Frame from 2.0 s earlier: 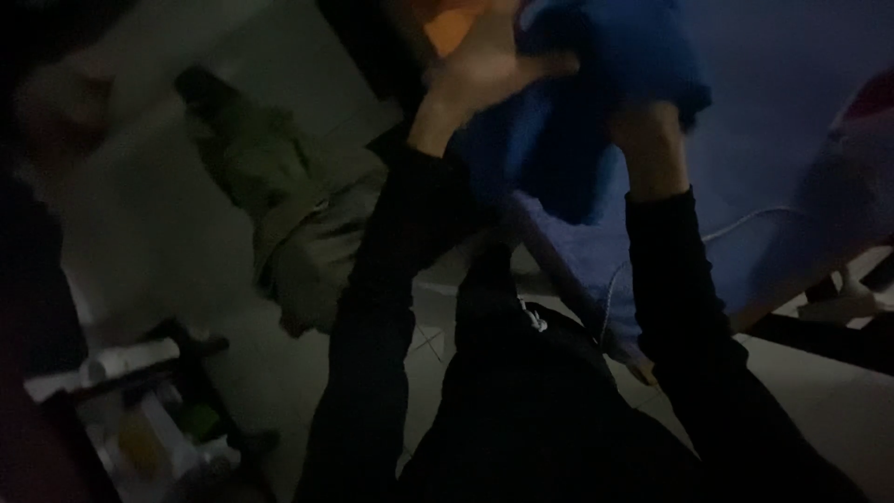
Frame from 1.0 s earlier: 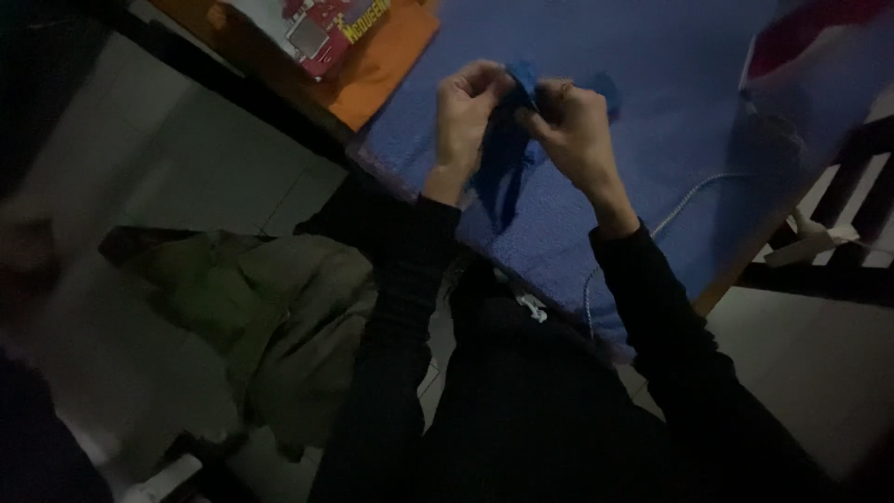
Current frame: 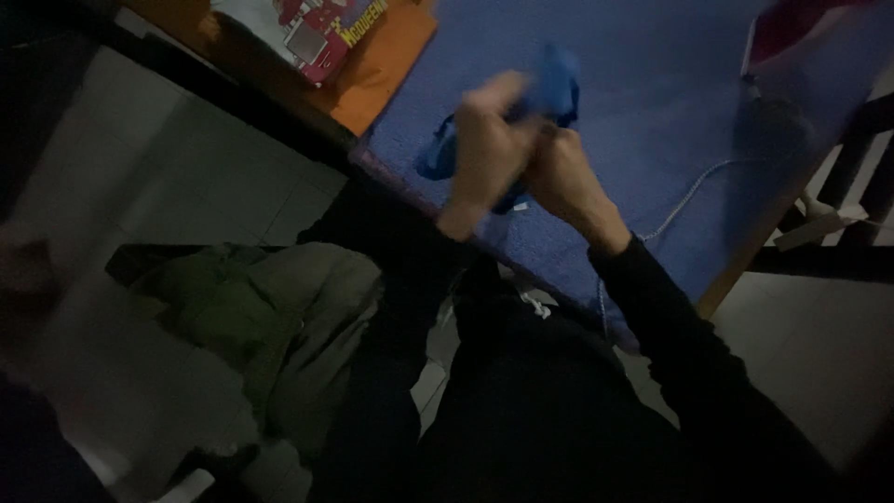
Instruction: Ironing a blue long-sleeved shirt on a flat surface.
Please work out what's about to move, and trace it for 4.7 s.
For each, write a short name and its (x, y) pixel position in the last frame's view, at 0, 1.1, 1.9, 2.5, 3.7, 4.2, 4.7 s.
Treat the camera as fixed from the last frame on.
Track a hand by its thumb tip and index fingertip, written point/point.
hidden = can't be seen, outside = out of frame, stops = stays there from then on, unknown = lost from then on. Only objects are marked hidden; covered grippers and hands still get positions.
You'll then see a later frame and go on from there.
blue long-sleeved shirt: (538, 105) (535, 135) (490, 155) (446, 148) (468, 131) (501, 109) (510, 136)
left hand: (542, 104)/(535, 98) (509, 136)/(508, 157) (474, 133)/(453, 113) (385, 155)/(381, 142) (532, 120)/(522, 104) (482, 136)/(478, 103) (599, 179)/(565, 153)
right hand: (526, 148)/(516, 150) (556, 189)/(553, 182) (473, 131)/(478, 119) (661, 72)/(665, 59) (498, 126)/(497, 133) (558, 99)/(553, 105) (556, 168)/(553, 170)

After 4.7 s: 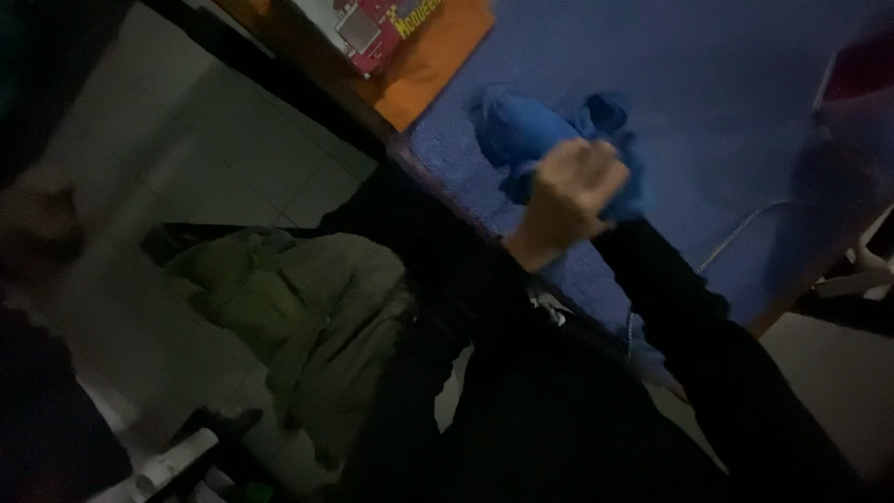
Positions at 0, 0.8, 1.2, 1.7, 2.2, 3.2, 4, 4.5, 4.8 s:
blue long-sleeved shirt: (548, 142) (576, 155) (512, 151) (522, 105) (610, 124) (703, 49) (742, 122) (716, 42) outside
left hand: (644, 202)/(609, 171) (562, 190)/(563, 189) (424, 95)/(428, 101) (426, 85)/(406, 42) (595, 102)/(613, 73) outside (561, 46)/(584, 22) (592, 27)/(581, 22) (571, 40)/(564, 43)
right hand: (589, 177)/(586, 178) (546, 171)/(545, 170) (618, 160)/(609, 158) (713, 75)/(739, 36) (642, 109)/(643, 90) outside outside outside outside

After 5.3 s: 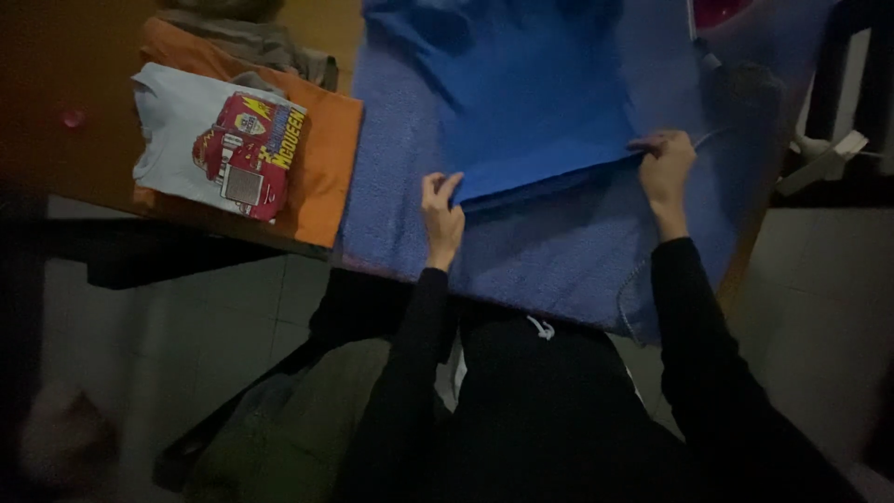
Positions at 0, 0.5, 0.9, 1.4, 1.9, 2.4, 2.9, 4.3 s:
blue long-sleeved shirt: (531, 98) (552, 152) (548, 148) (549, 151) (547, 155) (547, 143) (543, 134) (550, 120)
left hand: (448, 206)/(459, 176) (486, 193)/(476, 192) (482, 81)/(477, 76) (487, 106)/(481, 97) (480, 105)/(472, 102) (463, 64)/(459, 63) (452, 55)/(443, 69) (366, 202)/(364, 192)
right hand: (655, 152)/(635, 140) (651, 169)/(652, 156) (584, 40)/(569, 25) (589, 56)/(587, 56) (590, 45)/(586, 43) (581, 50)/(584, 53) outside (450, 82)/(452, 54)

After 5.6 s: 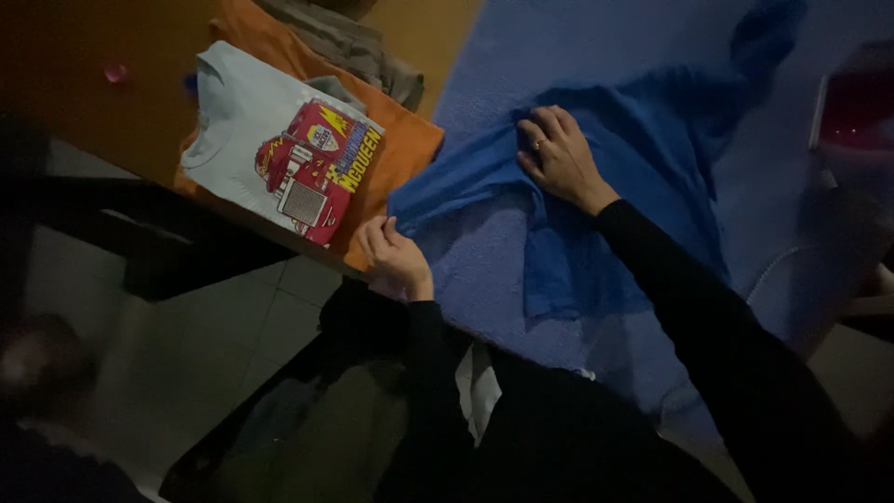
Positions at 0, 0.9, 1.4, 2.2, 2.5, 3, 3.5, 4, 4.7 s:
blue long-sleeved shirt: (622, 189) (616, 190) (610, 188) (611, 181) (613, 187) (623, 197) (627, 198) (635, 204) (638, 235)
left hand: (388, 214)/(385, 217) (423, 217)/(405, 222) (404, 217)/(389, 215) (390, 182)/(376, 166) (373, 186)/(371, 181) (383, 198)/(378, 184) (556, 214)/(554, 183) (551, 277)/(553, 252) (564, 311)/(550, 301)
right hand: (518, 155)/(520, 122) (517, 182)/(517, 164) (506, 160)/(507, 150) (486, 188)/(479, 131) (486, 188)/(481, 129) (518, 167)/(519, 124) (675, 231)/(704, 200) (727, 269)/(735, 278) (749, 290)/(757, 286)

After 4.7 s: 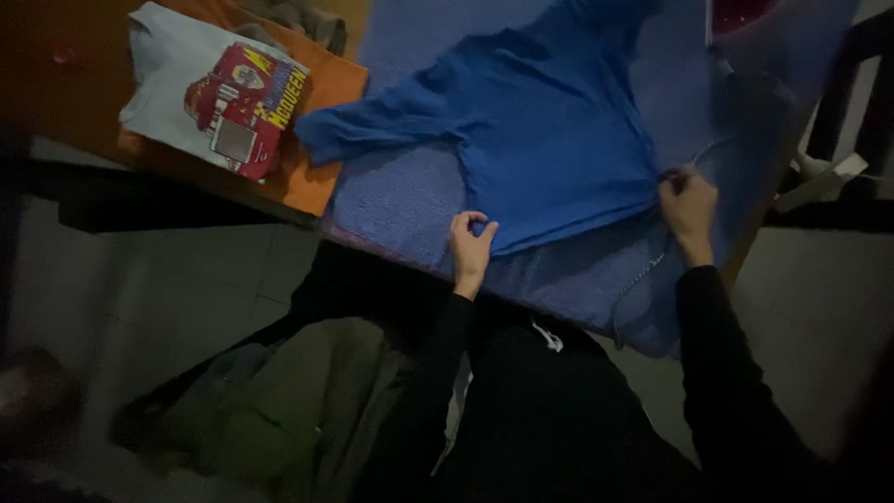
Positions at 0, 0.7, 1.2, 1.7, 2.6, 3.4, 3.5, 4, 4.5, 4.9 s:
blue long-sleeved shirt: (552, 140) (558, 135) (560, 119) (562, 109) (555, 116) (573, 116) (576, 120) (567, 125) (564, 120) (558, 113)
red and white iron: (751, 17) (751, 17) (693, 89) (516, 162) (493, 175) (509, 104) (509, 109) (509, 143) (513, 106) (507, 182)
left hand: (497, 225)/(483, 218) (484, 217)/(476, 215) (449, 54)/(444, 54) (444, 40)/(446, 15) (454, 36)/(455, 32) (453, 39)/(452, 40) (458, 34)/(455, 38) (462, 34)/(457, 38) (444, 50)/(437, 55) (439, 40)/(432, 45)
right hand: (666, 176)/(673, 172) (725, 63)/(752, 71) (645, 126)/(650, 136) (498, 124)/(521, 130) (475, 143)/(493, 151) (490, 43)/(508, 56) (490, 51)/(508, 65) (493, 94)/(509, 107) (494, 49)/(512, 57) (487, 149)/(510, 156)

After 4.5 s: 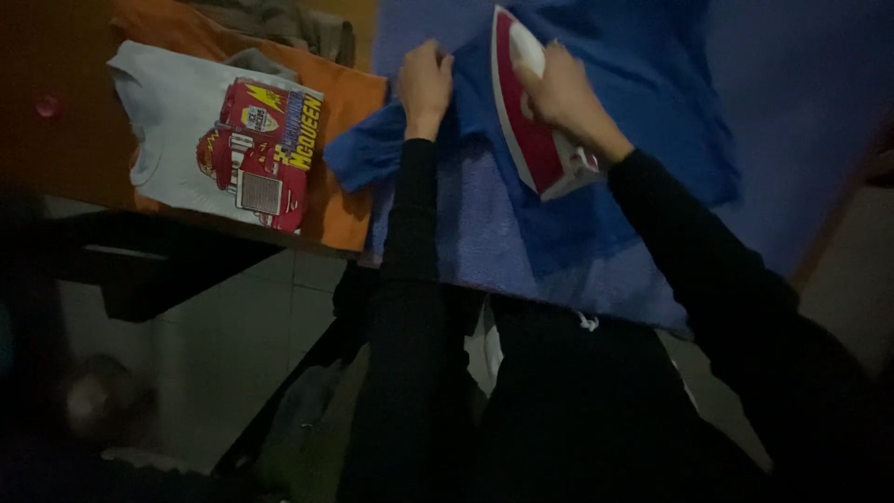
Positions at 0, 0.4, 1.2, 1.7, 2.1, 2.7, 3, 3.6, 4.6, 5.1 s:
blue long-sleeved shirt: (601, 126) (592, 117) (569, 133) (588, 125) (595, 135) (595, 138) (598, 129) (606, 116) (565, 126) (579, 122)
red and white iron: (536, 109) (542, 211) (689, 188) (646, 206) (602, 149) (582, 80) (572, 93) (556, 93) (680, 160) (688, 182)
left hand: (448, 54)/(440, 59) (441, 43)/(433, 48) (435, 47)/(429, 50) (507, 2)/outside (528, 1)/outside (502, 12)/outside (492, 24)/(475, 7) (472, 34)/(466, 37) (459, 20)/(453, 22) outside
right hand: (517, 67)/(537, 66) (520, 195)/(544, 191) (707, 152)/(701, 177) (637, 186)/(647, 175) (588, 117)/(603, 119) (573, 29)/(588, 36) (557, 45)/(573, 54) (538, 45)/(554, 53) (695, 123)/(689, 148) (688, 153)/(692, 169)

